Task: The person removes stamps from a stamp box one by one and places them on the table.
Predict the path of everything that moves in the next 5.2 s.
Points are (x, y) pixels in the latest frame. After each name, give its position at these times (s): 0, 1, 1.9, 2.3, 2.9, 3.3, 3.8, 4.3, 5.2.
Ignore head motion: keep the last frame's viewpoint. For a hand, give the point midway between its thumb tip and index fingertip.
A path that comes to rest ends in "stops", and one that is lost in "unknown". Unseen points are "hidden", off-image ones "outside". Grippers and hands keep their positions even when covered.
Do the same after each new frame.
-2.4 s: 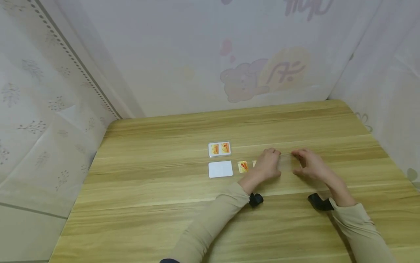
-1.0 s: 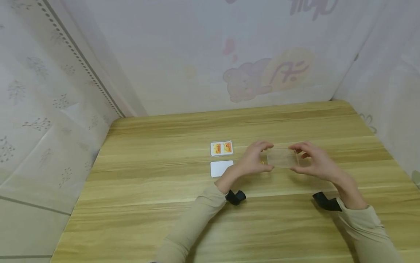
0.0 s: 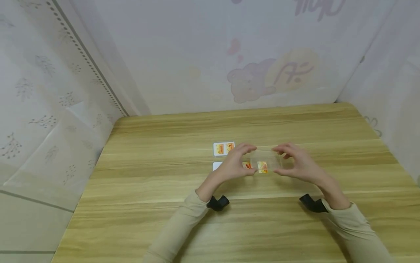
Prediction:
clear plastic lid: (265, 160) (244, 159) (224, 162) (223, 165) (224, 167) stops
left hand: (252, 160) (231, 160) (213, 162) (210, 165) (211, 168) stops
right hand: (270, 162) (247, 161) (229, 162) (226, 165) (226, 168) stops

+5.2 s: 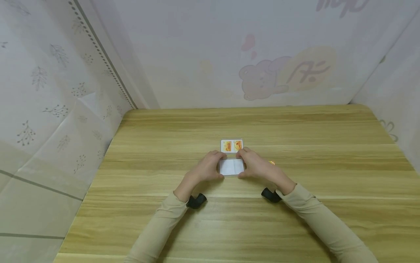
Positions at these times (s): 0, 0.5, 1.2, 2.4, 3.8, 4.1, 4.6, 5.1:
left hand: (220, 168) (220, 167) (220, 167) (214, 152) (217, 147) stops
right hand: (233, 169) (233, 170) (232, 170) (234, 151) (231, 147) stops

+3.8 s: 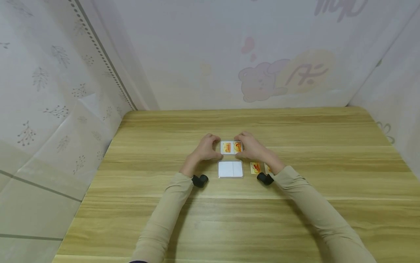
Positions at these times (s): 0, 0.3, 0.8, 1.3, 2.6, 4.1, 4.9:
clear plastic lid: (232, 148) (231, 147) (232, 147) (232, 146) (246, 146) (271, 148) (287, 148)
right hand: (230, 148) (230, 148) (230, 148) (231, 147) (248, 147) (272, 148) (287, 148)

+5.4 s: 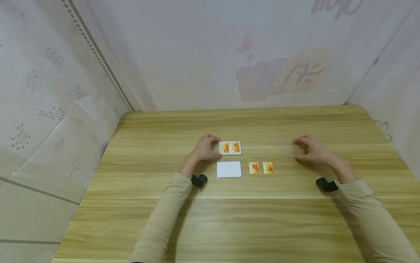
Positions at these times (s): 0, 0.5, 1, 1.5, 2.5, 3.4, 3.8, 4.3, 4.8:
right hand: (291, 150) (292, 149) (291, 149) (282, 144) (256, 142) (237, 142) (232, 144) stops

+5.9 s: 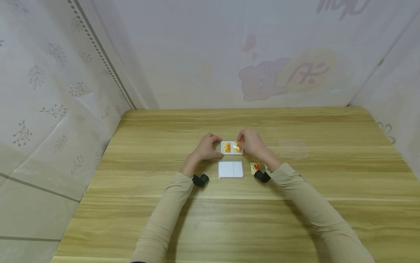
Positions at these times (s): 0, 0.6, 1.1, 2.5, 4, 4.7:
yellow and red stamp: (238, 147) (239, 147) (239, 147) (250, 148) (266, 146) (269, 147)
right hand: (234, 143) (236, 141) (237, 142) (246, 142) (263, 139) (265, 141)

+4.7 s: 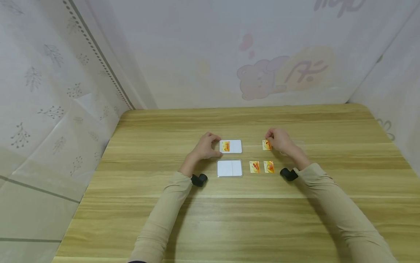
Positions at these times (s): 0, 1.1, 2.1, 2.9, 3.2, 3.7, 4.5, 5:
right hand: (264, 139) (258, 137) (236, 139) (224, 144) stops

